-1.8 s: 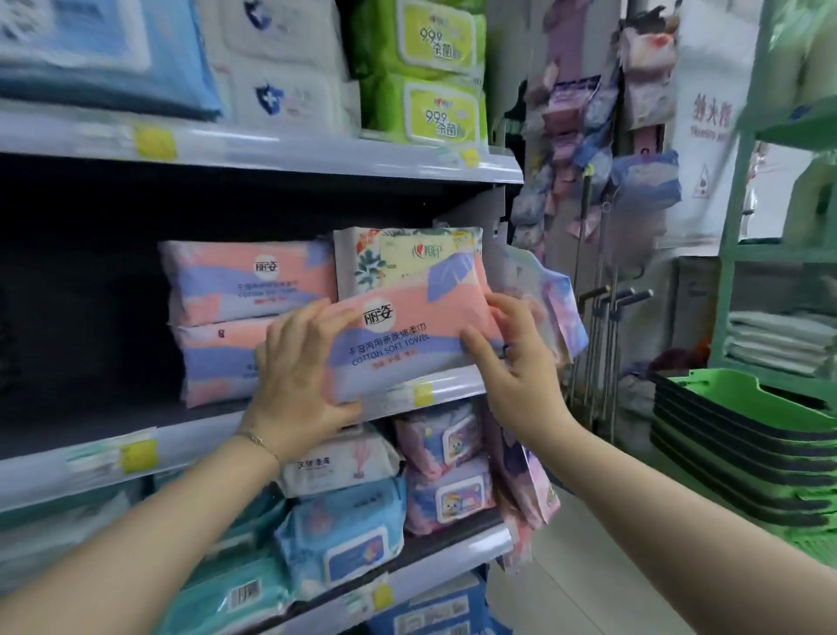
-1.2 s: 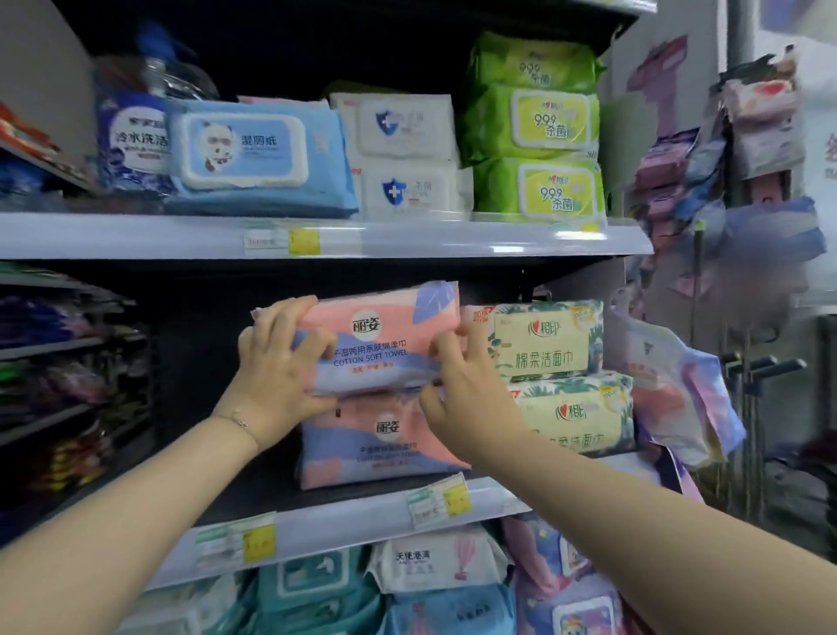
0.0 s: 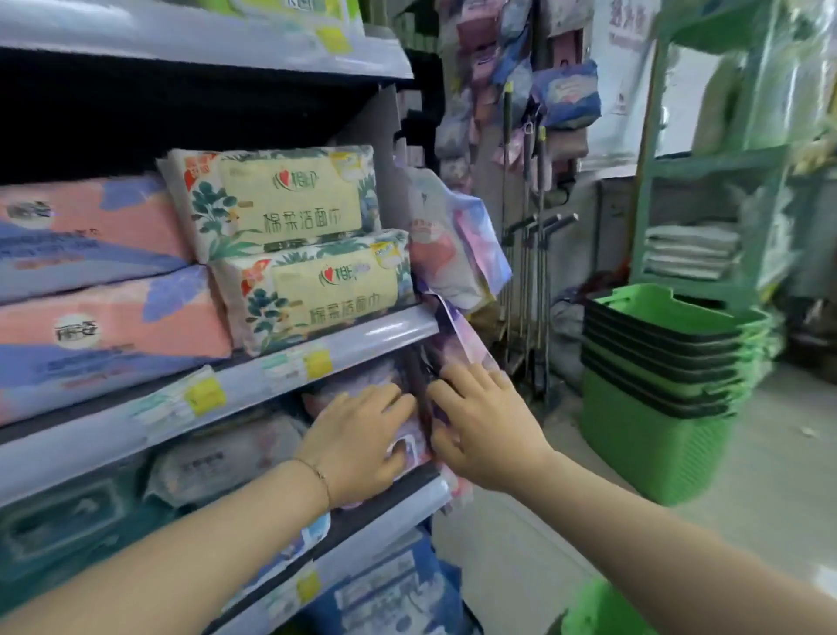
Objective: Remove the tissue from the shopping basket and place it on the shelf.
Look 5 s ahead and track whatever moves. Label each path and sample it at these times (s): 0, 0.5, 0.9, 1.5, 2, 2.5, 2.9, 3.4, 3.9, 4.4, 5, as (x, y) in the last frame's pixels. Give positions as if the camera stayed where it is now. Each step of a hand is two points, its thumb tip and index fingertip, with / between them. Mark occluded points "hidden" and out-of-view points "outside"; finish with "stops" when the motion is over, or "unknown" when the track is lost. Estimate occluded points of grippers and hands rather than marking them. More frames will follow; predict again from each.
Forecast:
cream leaf-print tissue pack: hidden outside outside outside outside (617, 541) (569, 440) (506, 399) (440, 385) (381, 310) (310, 218)
left hand: (402, 449)/(397, 431) (617, 612)/(614, 567) outside outside outside/(598, 591) (503, 489)/(500, 495) (533, 525)/(465, 391) (504, 478)/(435, 371) (487, 437)/(409, 379) (415, 323)/(414, 326) (284, 250)/(223, 204)
right hand: (442, 432)/(446, 413) (641, 581)/(637, 549) outside outside outside (619, 516)/(593, 455) (570, 364)/(550, 339) (458, 295)/(391, 269) (390, 304)/(391, 201) (446, 402)/(421, 245) (379, 213)/(319, 132)

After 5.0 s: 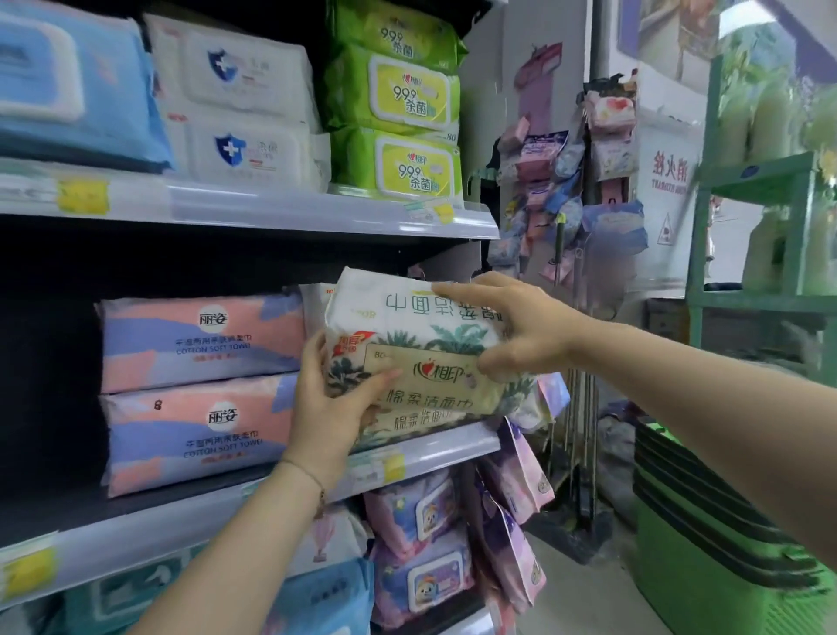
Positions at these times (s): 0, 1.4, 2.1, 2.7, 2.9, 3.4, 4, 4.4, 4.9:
cream leaf-print tissue pack: (425, 356) (389, 325) stops
left hand: (397, 375)/(350, 329) (459, 436)/(446, 420) outside outside outside outside outside outside outside
right hand: (478, 357)/(432, 285) (499, 445)/(494, 426) outside outside outside outside outside outside outside

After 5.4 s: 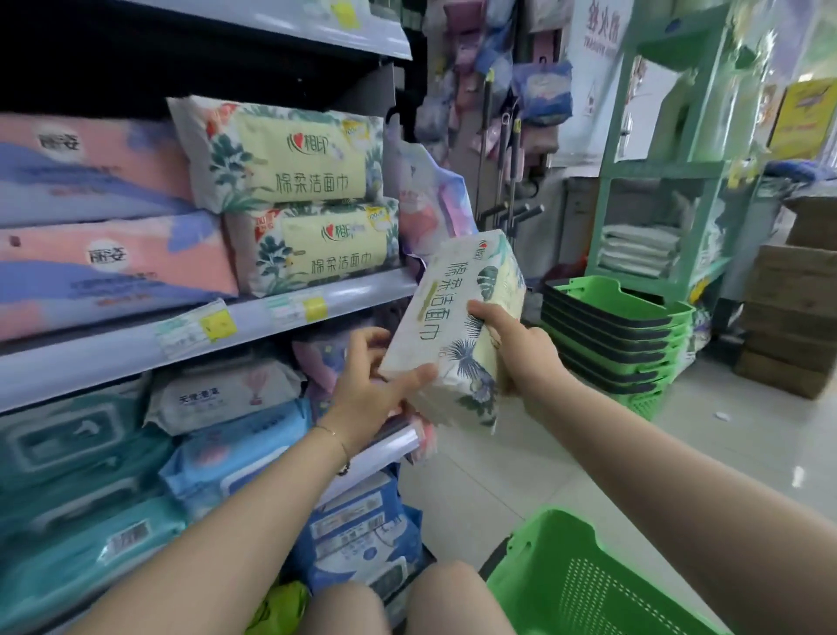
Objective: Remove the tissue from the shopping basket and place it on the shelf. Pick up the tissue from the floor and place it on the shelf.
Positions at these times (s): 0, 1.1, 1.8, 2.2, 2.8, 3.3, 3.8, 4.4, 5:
cream leaf-print tissue pack: (455, 327) (18, 142) (115, 167) (36, 188) (63, 160) (105, 185) (95, 173) stops
left hand: (446, 371)/(397, 336) outside (88, 312)/outside outside outside outside (30, 311)/(24, 290) (50, 506)/(28, 488) outside
right hand: (464, 306)/(481, 331) (112, 201)/(158, 88) outside/(140, 128) (55, 283)/outside (161, 192)/(78, 144) (114, 224)/(121, 185) (97, 306)/(103, 279) (76, 494)/(64, 465) outside

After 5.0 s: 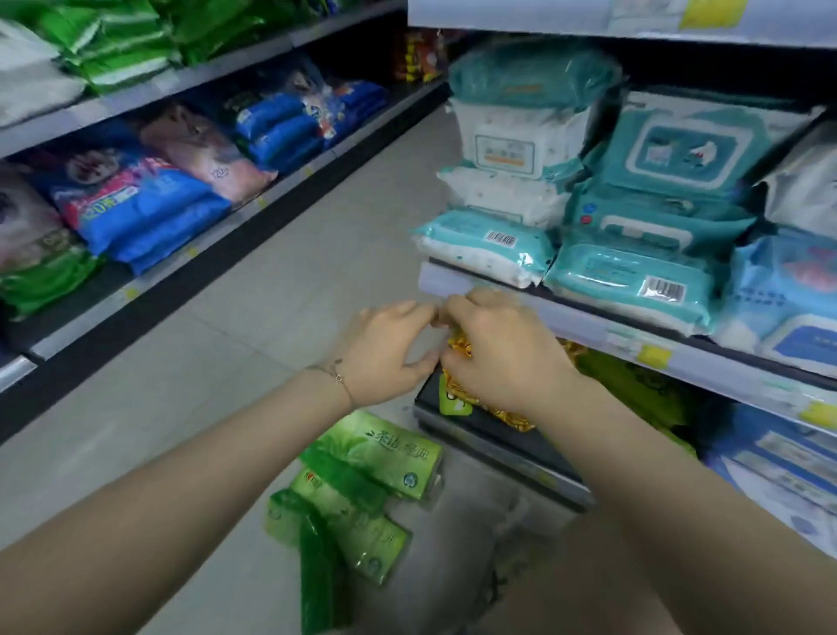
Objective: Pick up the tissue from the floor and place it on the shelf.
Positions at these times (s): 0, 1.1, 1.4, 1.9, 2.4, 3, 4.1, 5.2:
long green tissue pack: (373, 458) (355, 435) (356, 431) (354, 432) (351, 376) (307, 39) outside hidden
long green tissue pack: hidden hidden hidden hidden (359, 453) hidden hidden (358, 427)
left hand: (440, 354)/(436, 327) (349, 472)/(393, 411) (363, 462)/(388, 406) (371, 476)/(384, 406) (343, 430)/(356, 332) (289, 152)/(270, 44) outside (374, 439)/(376, 410)
right hand: (437, 341)/(437, 311) (405, 448)/(411, 439) (400, 442)/(409, 434) (384, 488)/(397, 400) (399, 421)/(398, 342) (440, 135)/outside (589, 19)/(597, 7) (399, 402)/(410, 381)

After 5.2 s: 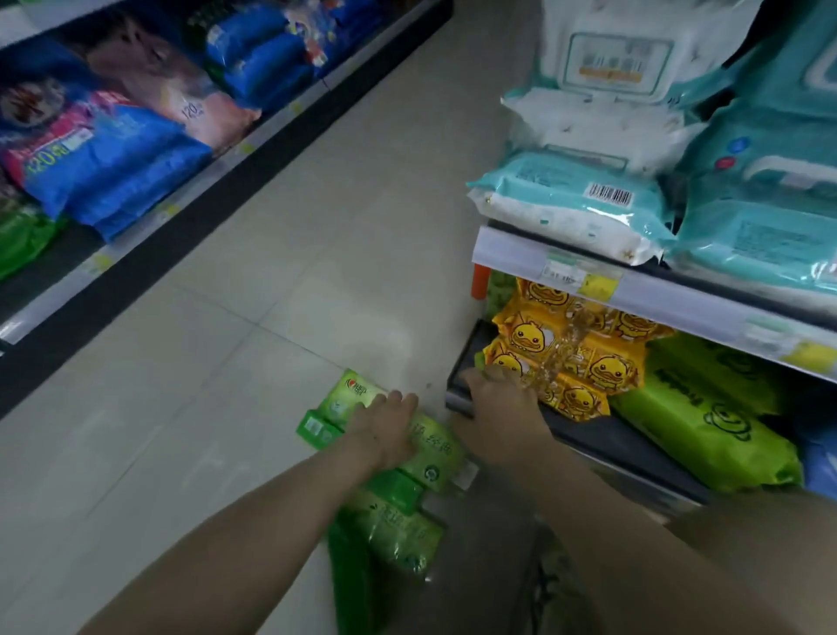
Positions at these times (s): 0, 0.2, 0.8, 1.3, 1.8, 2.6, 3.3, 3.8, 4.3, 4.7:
long green tissue pack: (392, 428) (384, 428) (389, 430) (399, 407) (397, 342) hidden hidden hidden hidden hidden
left hand: (413, 442)/(411, 404) (402, 466)/(417, 410) (421, 466)/(438, 411) (429, 451)/(430, 362) (407, 402)/(339, 253) outside unknown
right hand: (450, 407)/(459, 377) (435, 409)/(441, 378) (455, 430)/(462, 404) (449, 472)/(425, 377) (488, 404)/(416, 329) unknown

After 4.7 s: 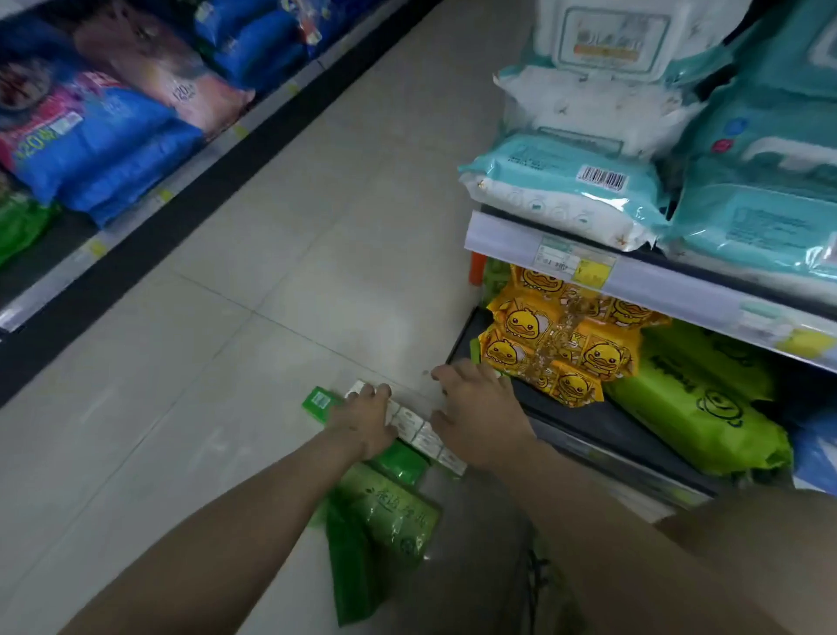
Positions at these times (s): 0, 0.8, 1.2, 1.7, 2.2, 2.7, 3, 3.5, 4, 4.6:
long green tissue pack: (408, 427) (404, 416) (402, 411) (421, 359) (337, 243) outside hidden hidden hidden hidden
right hand: (434, 405)/(434, 369) (430, 382)/(434, 358) (454, 373)/(459, 354) (487, 352)/(485, 329) (505, 301)/(490, 231) unknown

